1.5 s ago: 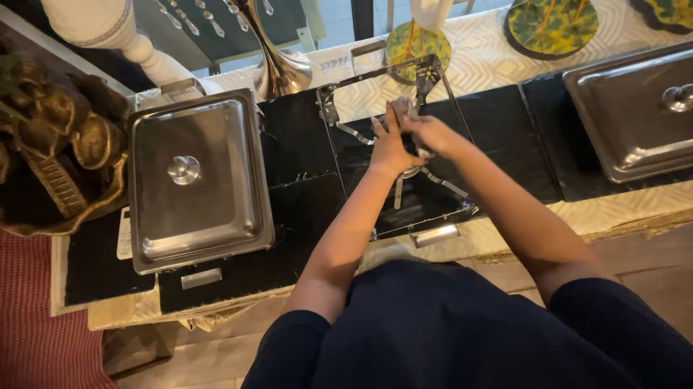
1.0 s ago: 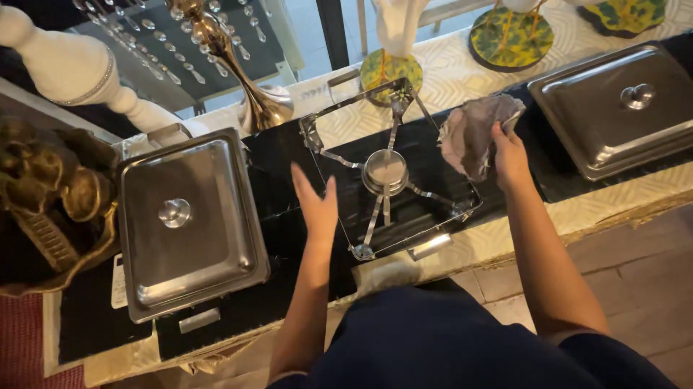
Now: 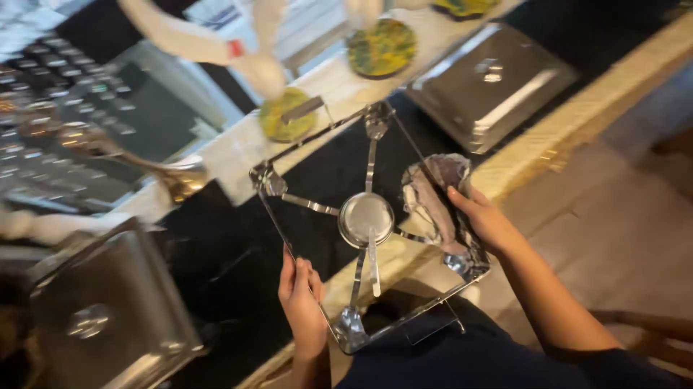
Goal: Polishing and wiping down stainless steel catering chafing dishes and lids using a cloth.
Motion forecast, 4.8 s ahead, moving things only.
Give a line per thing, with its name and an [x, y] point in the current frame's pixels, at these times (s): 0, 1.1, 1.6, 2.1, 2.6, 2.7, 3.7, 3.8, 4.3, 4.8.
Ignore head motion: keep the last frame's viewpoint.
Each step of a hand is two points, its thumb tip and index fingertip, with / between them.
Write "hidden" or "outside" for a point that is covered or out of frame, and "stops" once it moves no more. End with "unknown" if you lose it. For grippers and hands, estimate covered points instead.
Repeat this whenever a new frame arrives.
grey-pink cleaning cloth: [437, 203] outside outside outside outside outside outside outside [524, 150] [451, 176]
metal chafing dish stand with burner holder: [366, 218] outside outside outside outside outside outside stops
stainless steel chafing lid with knob: [489, 84] [489, 84] [489, 84] [489, 84] [489, 84] [489, 84] [489, 84] [489, 84] [514, 92] [468, 120]
left hand: [301, 259]/[290, 240] [658, 83]/[645, 69] [670, 6]/[640, 2] outside outside outside outside outside [499, 121]/[489, 129] [441, 142]/[434, 152]
right hand: [453, 187]/[439, 182] outside outside outside outside outside outside outside [606, 49]/[591, 35] [536, 53]/[534, 58]

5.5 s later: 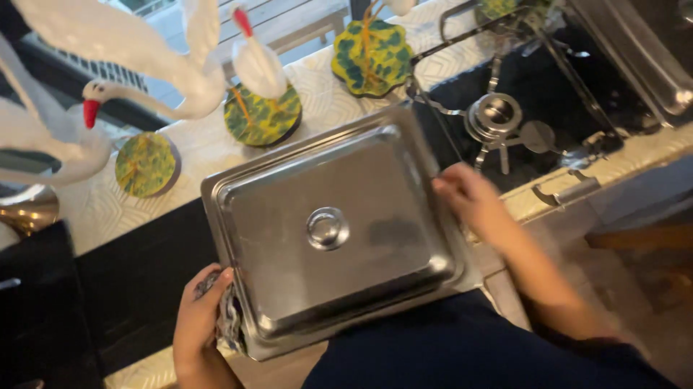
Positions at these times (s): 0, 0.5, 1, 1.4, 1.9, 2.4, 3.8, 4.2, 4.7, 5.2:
grey-pink cleaning cloth: [227, 313] [449, 302] [649, 297] [641, 285] [658, 279] [667, 261] [655, 246] [626, 297] [456, 365] [406, 240]
stainless steel chafing lid with knob: [334, 229] [494, 147] [527, 129] [513, 129] [514, 137] [518, 123] [550, 124] [540, 126] stops
left hand: [231, 273]/[232, 273] [447, 258]/[439, 255] [652, 243]/[642, 235] [645, 233]/[641, 227] [652, 224]/[654, 223] [660, 208]/[675, 201] [635, 193]/[659, 188] [571, 254]/[599, 238] [402, 368]/[417, 339] [373, 343]/[378, 324]
right hand: [440, 182]/[443, 183] [599, 47]/[597, 50] [513, 30]/[506, 29] [480, 51]/[478, 46] [473, 65]/[468, 60] [468, 52]/[462, 46] [486, 64]/[488, 47] [564, 63]/[556, 46] [469, 346]/[448, 331] [414, 279]/[411, 248]

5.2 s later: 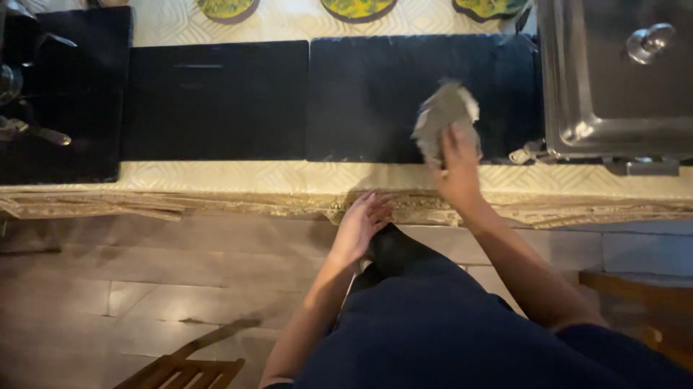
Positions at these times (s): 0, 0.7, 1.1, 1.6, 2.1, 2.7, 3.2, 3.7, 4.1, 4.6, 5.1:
grey-pink cleaning cloth: [446, 121] [490, 126] [486, 76] [365, 63] [328, 133] [455, 136] [507, 111] [366, 76] [331, 117] [391, 155] [483, 140]
left hand: [368, 198]/[377, 191] [363, 141]/[343, 115] [362, 143]/[344, 117] [328, 159]/[314, 123] [322, 150]/[321, 119] [402, 161]/[400, 128] [380, 158]/[373, 131] [332, 177]/[326, 147] [325, 165]/[312, 130] [390, 181]/[393, 148] [427, 173]/[429, 141]
right hand: [434, 161]/[447, 132] [460, 131]/[478, 106] [461, 69]/[488, 53] [341, 62]/[362, 43] [306, 147]/[312, 120] [428, 145]/[442, 118] [482, 100]/[512, 88] [342, 81]/[359, 55] [311, 134]/[317, 104] [373, 181]/[374, 153] [462, 145]/[484, 125]

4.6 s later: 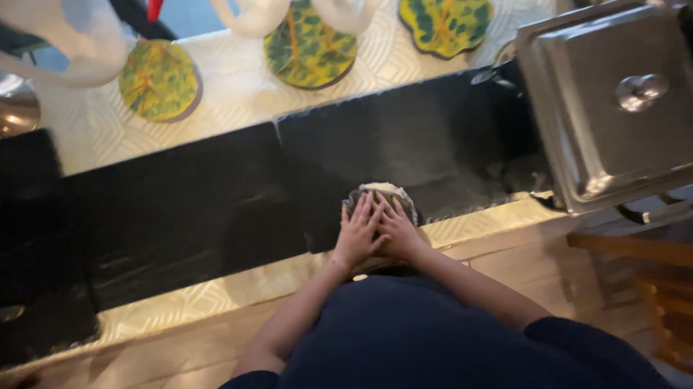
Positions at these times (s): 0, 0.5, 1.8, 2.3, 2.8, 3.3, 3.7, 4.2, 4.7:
grey-pink cleaning cloth: [381, 207] [467, 166] [284, 187] [271, 237] [213, 248] [84, 292] [76, 252] [131, 225] [230, 198]
left hand: [389, 236]/[382, 202] [423, 218]/[416, 185] [255, 270]/[242, 243] [240, 279]/[226, 255] [162, 299]/[131, 283] [93, 315]/[62, 296] [93, 297]/[59, 277] [109, 281]/[85, 256] [114, 266]/[86, 246]
right hand: [370, 240]/[363, 211] [448, 175]/[464, 150] [268, 199]/[265, 178] [248, 256]/[254, 225] [194, 273]/[196, 242] [85, 323]/[59, 300] [70, 276]/[51, 250] [120, 242]/[112, 215] [219, 211]/[221, 183]

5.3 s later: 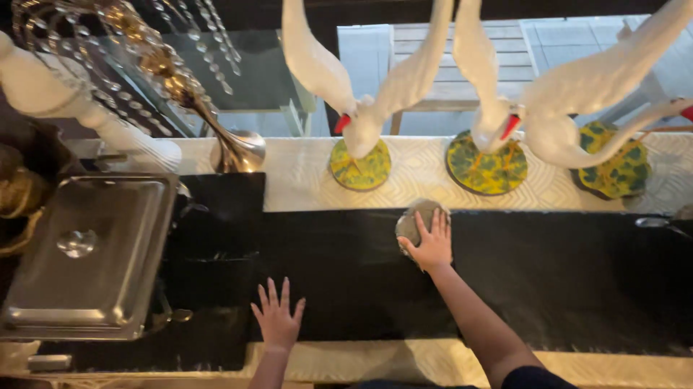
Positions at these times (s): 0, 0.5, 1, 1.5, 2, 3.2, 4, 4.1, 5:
grey-pink cleaning cloth: [423, 227] [369, 215] [282, 228] [277, 301] [350, 299] [425, 211] [293, 268] [278, 293] outside
left hand: [304, 300]/[286, 278] [297, 307]/[280, 278] [289, 321]/[277, 289] [280, 326]/[272, 296] [345, 331]/[347, 298] [373, 294]/[358, 263] [263, 329]/[243, 303] [262, 326]/[242, 303] outside
right hand: [401, 237]/[419, 210] [340, 218]/[358, 194] [265, 240]/[264, 217] [261, 329]/[252, 300] [329, 332]/[326, 299] [401, 214]/[413, 192] [280, 270]/[277, 259] [277, 284]/[274, 281] [244, 291]/[236, 299]

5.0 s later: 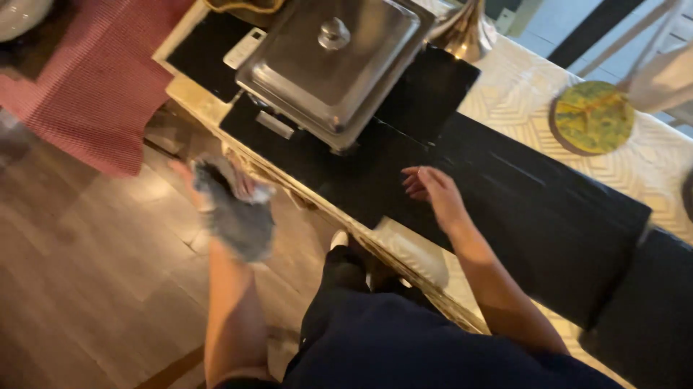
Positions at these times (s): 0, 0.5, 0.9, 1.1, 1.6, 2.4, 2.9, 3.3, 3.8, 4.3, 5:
grey-pink cleaning cloth: [236, 211] [223, 90] [278, 59] [283, 54] [273, 63] [358, 189] [403, 256] [377, 221] [399, 236] [419, 237] [454, 237]
stainless steel chafing lid with knob: [334, 54] [334, 54] [320, 44] [323, 45] [326, 45] [539, 285] [489, 271] [471, 238] [487, 228] [498, 219] [541, 244]
black rectangular slate board: [531, 216] [531, 216] [531, 216] [531, 216] [531, 216] [531, 216] [531, 216] [591, 236] [564, 239] [558, 229] [484, 171]
left hand: [208, 151]/[233, 153] [233, 41]/[226, 45] [329, 49]/[314, 28] [330, 43]/[318, 30] [331, 50]/[316, 33] [550, 276]/[547, 288] [460, 233]/[460, 245] [422, 195]/[430, 209] [430, 197]/[444, 207] [439, 192]/[456, 203] [496, 207]/[498, 213]
right hand: [421, 170]/[405, 171] [379, 99]/[379, 113] [374, 99]/[375, 110] [383, 105]/[386, 114] [404, 132]/[393, 143] [585, 337]/[574, 316] [556, 318]/[550, 305] [568, 266]/[586, 260] [603, 225]/[646, 217] [604, 224]/[650, 220] [609, 279]/[593, 274]

